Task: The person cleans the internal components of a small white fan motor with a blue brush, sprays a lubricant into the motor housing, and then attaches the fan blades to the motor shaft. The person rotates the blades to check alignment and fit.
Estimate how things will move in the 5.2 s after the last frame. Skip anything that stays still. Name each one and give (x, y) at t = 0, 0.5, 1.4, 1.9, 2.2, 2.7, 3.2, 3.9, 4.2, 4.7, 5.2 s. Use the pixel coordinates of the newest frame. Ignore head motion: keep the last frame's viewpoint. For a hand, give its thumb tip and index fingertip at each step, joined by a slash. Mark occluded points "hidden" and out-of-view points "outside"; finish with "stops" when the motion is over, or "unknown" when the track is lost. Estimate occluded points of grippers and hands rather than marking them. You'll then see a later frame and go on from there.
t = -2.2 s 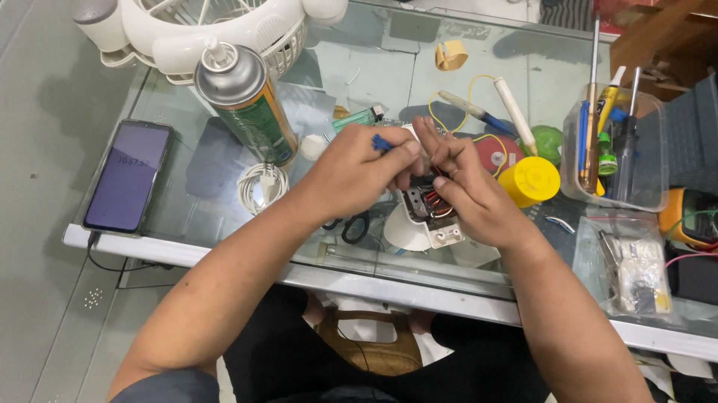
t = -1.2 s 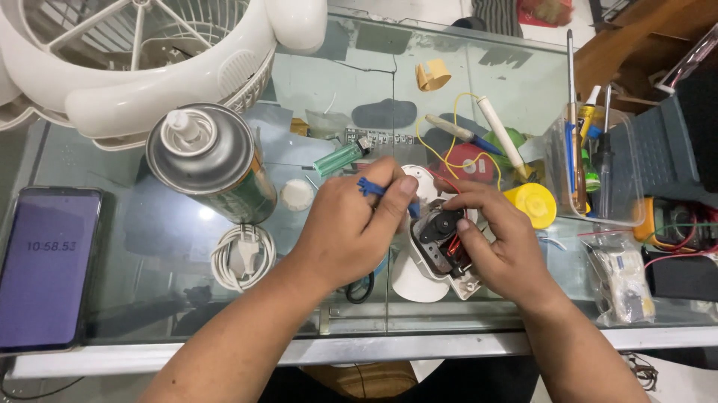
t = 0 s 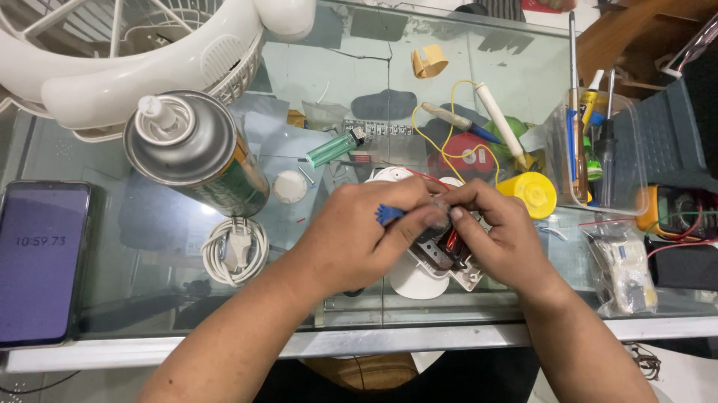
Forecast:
blue plastic pry tool: (394, 214) (405, 216) (389, 201) (398, 212) (423, 275) (424, 306) (411, 290) (413, 284) (424, 303) (409, 269) (342, 231)
white fan motor assembly with blades: (435, 241) (438, 243) (434, 239) (439, 244) (438, 239) (440, 243) (441, 240) (440, 240) (442, 240) (440, 239) (443, 263)
left hand: (439, 208)/(418, 225) (443, 212)/(420, 224) (420, 197)/(406, 226) (433, 204)/(418, 228) (465, 287)/(436, 280) (464, 308)/(444, 299) (452, 296)/(431, 289) (456, 282)/(429, 281) (466, 306)/(441, 297) (452, 266)/(411, 274) (383, 201)/(378, 213)
right hand: (456, 211)/(440, 199) (454, 209)/(437, 199) (456, 211)/(436, 202) (450, 212)/(432, 206) (452, 213)/(436, 213) (456, 214)/(438, 214) (454, 216)/(442, 217) (457, 214)/(439, 214) (456, 214)/(440, 215) (453, 215)/(434, 211) (574, 328)/(482, 241)

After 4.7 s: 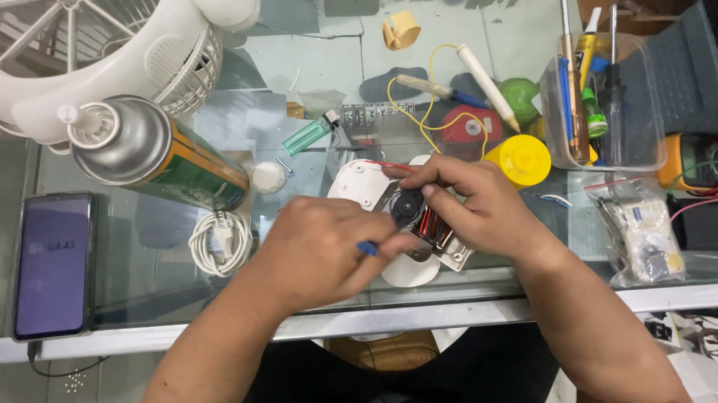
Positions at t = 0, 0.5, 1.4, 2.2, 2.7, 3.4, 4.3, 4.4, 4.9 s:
blue plastic pry tool: (369, 247) (279, 213) (311, 174) (345, 167) (348, 170) (354, 174) (433, 165) (445, 176) (432, 162)
white fan motor assembly with blades: (414, 215) (386, 238) (410, 216) (415, 209) (422, 213) (419, 214) (423, 223) stops
left hand: (412, 241)/(374, 252) (304, 179)/(322, 192) (338, 158)/(349, 163) (370, 162)/(359, 184) (370, 167)/(356, 190) (383, 172)/(369, 196) (438, 172)/(413, 190) (456, 188)/(429, 210) (442, 170)/(417, 183)
right hand: (426, 189)/(406, 187) (509, 297)/(432, 213) (424, 260)/(440, 131) (435, 240)/(411, 169) (441, 244)/(413, 170) (438, 245)/(413, 176) (440, 254)/(434, 184) (442, 255)/(434, 186) (450, 255)/(442, 190)

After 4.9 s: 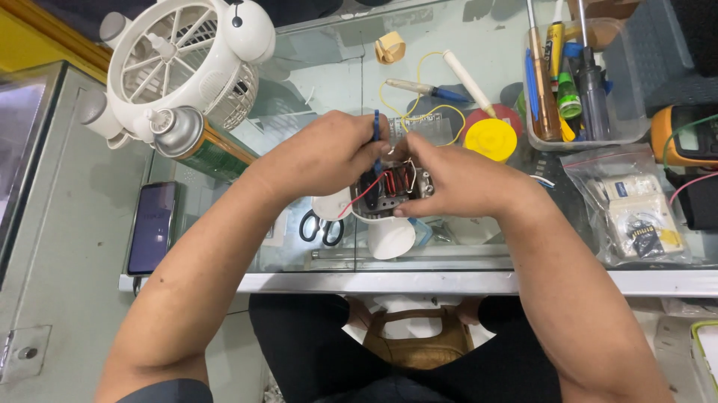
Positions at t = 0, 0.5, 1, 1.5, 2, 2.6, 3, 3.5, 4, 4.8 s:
blue plastic pry tool: (377, 137) (373, 134) (287, 184) (327, 241) (319, 218) (319, 208) (318, 205) (295, 220) (282, 229) (291, 214)
white fan motor assembly with blades: (385, 191) (383, 191) (382, 190) (361, 209) (365, 207) (364, 202) stops
left hand: (384, 143)/(368, 155) (382, 142)/(384, 153) (315, 166)/(335, 166) (373, 266)/(337, 221) (342, 235)/(335, 201) (348, 228)/(335, 192) (340, 219)/(338, 191) (316, 232)/(313, 205) (294, 192)/(319, 241) (316, 183)/(314, 238)
right hand: (401, 216)/(400, 164) (400, 217)/(397, 122) (397, 219)/(392, 162) (394, 176)/(380, 132) (401, 203)/(393, 155) (401, 168)/(364, 154) (405, 168)/(371, 173) (396, 183)/(372, 170) (389, 197)/(364, 173) (388, 200)/(362, 174)

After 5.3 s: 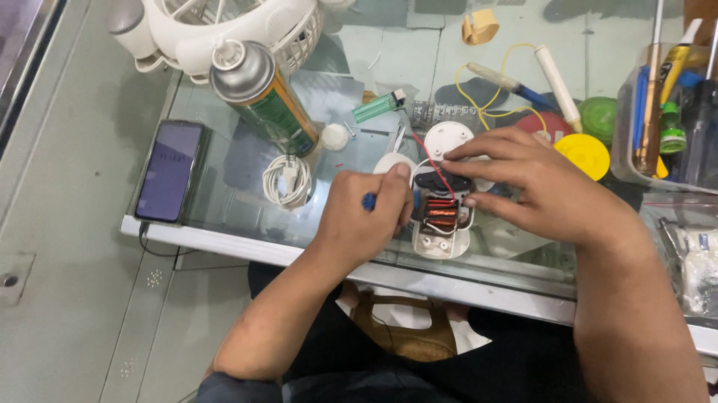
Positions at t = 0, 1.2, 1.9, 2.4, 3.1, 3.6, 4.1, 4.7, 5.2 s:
blue plastic pry tool: (371, 201) (365, 244) (473, 201) (471, 198) (317, 216) (328, 197) (324, 204) (319, 214) (319, 214)
white fan motor assembly with blades: (441, 198) (442, 201) (437, 220) (436, 222) (436, 202) stops
round white plastic knob: (334, 135) (334, 135) (334, 135) (334, 135) (334, 135) (334, 135) (337, 131) (264, 175) (250, 161)
left hand: (402, 166)/(398, 230) (407, 238)/(381, 255) (517, 212)/(481, 210) (514, 223)/(485, 221) (306, 212)/(334, 218) (327, 220)/(330, 210) (321, 169)/(338, 144) (273, 187)/(253, 175) (258, 176)/(248, 167)
right hand: (468, 202)/(441, 167) (475, 190)/(443, 166) (474, 198)/(458, 179) (474, 192)/(454, 173) (474, 191)/(443, 170) (478, 189)/(443, 170) (477, 189)/(446, 168) stops

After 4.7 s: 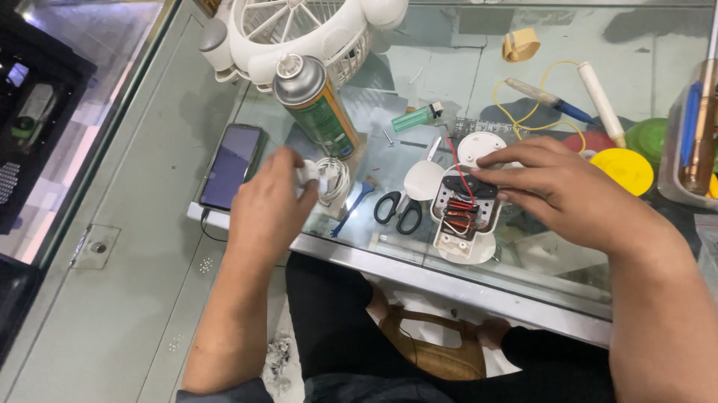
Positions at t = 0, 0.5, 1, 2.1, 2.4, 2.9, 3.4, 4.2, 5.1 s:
white fan motor assembly with blades: (464, 203) (462, 202) (458, 200) (457, 196) (461, 201) (465, 196) (484, 169) (509, 157) (504, 162)
round white plastic knob: (306, 174) (295, 160) stops
left hand: (313, 182)/(296, 171) (300, 171)/(293, 163) (420, 193)/(457, 156) (429, 222)/(449, 170) (426, 236)/(445, 177) (437, 229)/(453, 168) (459, 197)/(467, 134) (462, 168)/(471, 145) (465, 166)/(471, 146)
right hand: (504, 194)/(474, 174) (505, 190)/(474, 168) (484, 229)/(477, 162) (532, 169)/(509, 129) (534, 174)/(494, 136) (501, 236)/(476, 159) (502, 222)/(489, 138) (571, 137)/(536, 156) (569, 132)/(528, 160)

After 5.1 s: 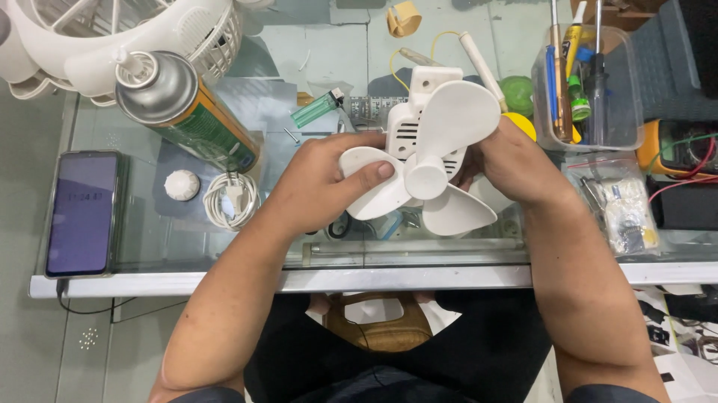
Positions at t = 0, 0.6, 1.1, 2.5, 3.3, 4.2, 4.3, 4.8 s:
white fan motor assembly with blades: (425, 148) (425, 138) (432, 156) (403, 171) (403, 175) (409, 175) (407, 175) (408, 142)
left hand: (392, 161)/(388, 136) (384, 161)/(386, 109) (382, 164)/(387, 105) (365, 195)/(391, 130) (390, 203)/(416, 139) (400, 204)/(395, 151) (387, 202)/(391, 148) (385, 191)/(401, 113)
right hand: (471, 106)/(439, 137) (465, 145)/(434, 126) (466, 177)/(437, 98) (427, 210)/(416, 98) (425, 206)/(412, 120) (415, 212)/(420, 90) (416, 214)/(419, 92) (475, 148)/(523, 33)

